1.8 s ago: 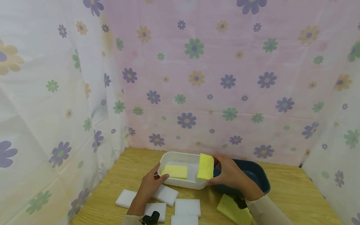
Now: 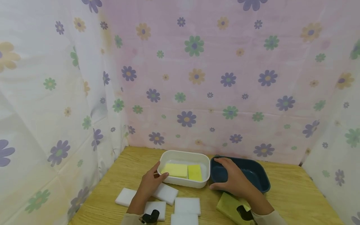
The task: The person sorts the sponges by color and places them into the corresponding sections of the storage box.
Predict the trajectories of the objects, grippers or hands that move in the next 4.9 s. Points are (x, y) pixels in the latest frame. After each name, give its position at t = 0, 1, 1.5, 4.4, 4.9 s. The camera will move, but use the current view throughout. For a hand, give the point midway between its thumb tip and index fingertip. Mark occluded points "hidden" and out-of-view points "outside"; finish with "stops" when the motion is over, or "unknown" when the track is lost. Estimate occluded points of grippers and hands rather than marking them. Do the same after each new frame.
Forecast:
right hand: (208, 172) (232, 192) (245, 201) (247, 214) (245, 214)

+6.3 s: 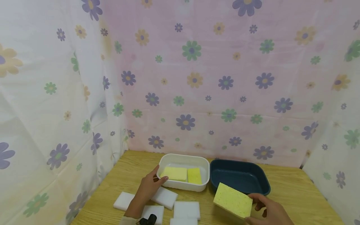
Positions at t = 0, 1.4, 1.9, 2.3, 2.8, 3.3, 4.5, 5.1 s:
yellow sponge: (233, 201) (223, 180) (219, 176) (215, 173) (210, 167) (206, 167) (199, 170) (196, 173)
right hand: (243, 205) (230, 185) (226, 180) (222, 177) (217, 172) (211, 172) (199, 176) (201, 176)

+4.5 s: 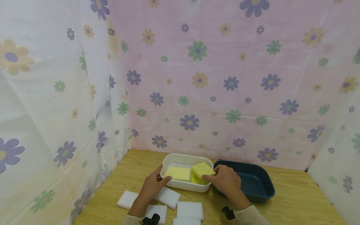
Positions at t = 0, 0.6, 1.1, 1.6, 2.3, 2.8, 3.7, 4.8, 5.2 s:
left hand: (163, 170) (163, 170) (163, 170) (163, 170) (163, 170) (163, 170) (146, 180) (123, 200) (124, 199)
right hand: (203, 176) (205, 176) (203, 180) (220, 173) (259, 174) (257, 178) stops

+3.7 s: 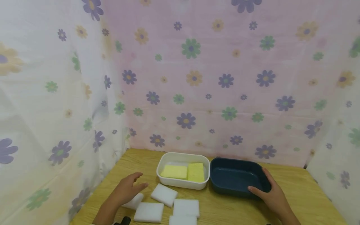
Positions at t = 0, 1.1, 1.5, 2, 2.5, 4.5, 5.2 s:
white sponge: (134, 201) (134, 201) (130, 199) (134, 198) (143, 191) (194, 179) (205, 177)
left hand: (142, 178) (120, 198) (121, 197) (122, 198) (129, 194) (180, 181) (191, 179)

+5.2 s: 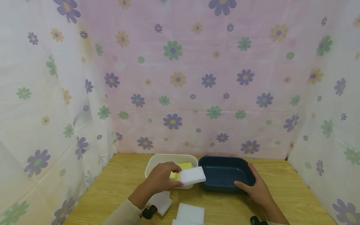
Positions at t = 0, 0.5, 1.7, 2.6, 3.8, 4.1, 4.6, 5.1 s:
white sponge: (192, 176) (200, 174) (212, 171) (216, 176) (213, 180) stops
left hand: (178, 179) (187, 177) (199, 172) (204, 176) (202, 175) (196, 174) (182, 171) (166, 173)

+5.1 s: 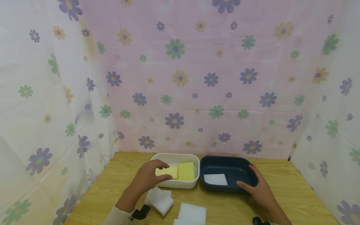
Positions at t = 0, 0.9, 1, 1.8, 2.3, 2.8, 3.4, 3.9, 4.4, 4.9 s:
white sponge: (161, 202) (161, 202) (161, 202) (160, 199) (160, 200) (161, 199) (164, 196) (167, 192) (173, 190) (182, 186)
left hand: (167, 173) (153, 183) (152, 185) (151, 195) (150, 197) (150, 196) (154, 195) (156, 193) (158, 193) (166, 189)

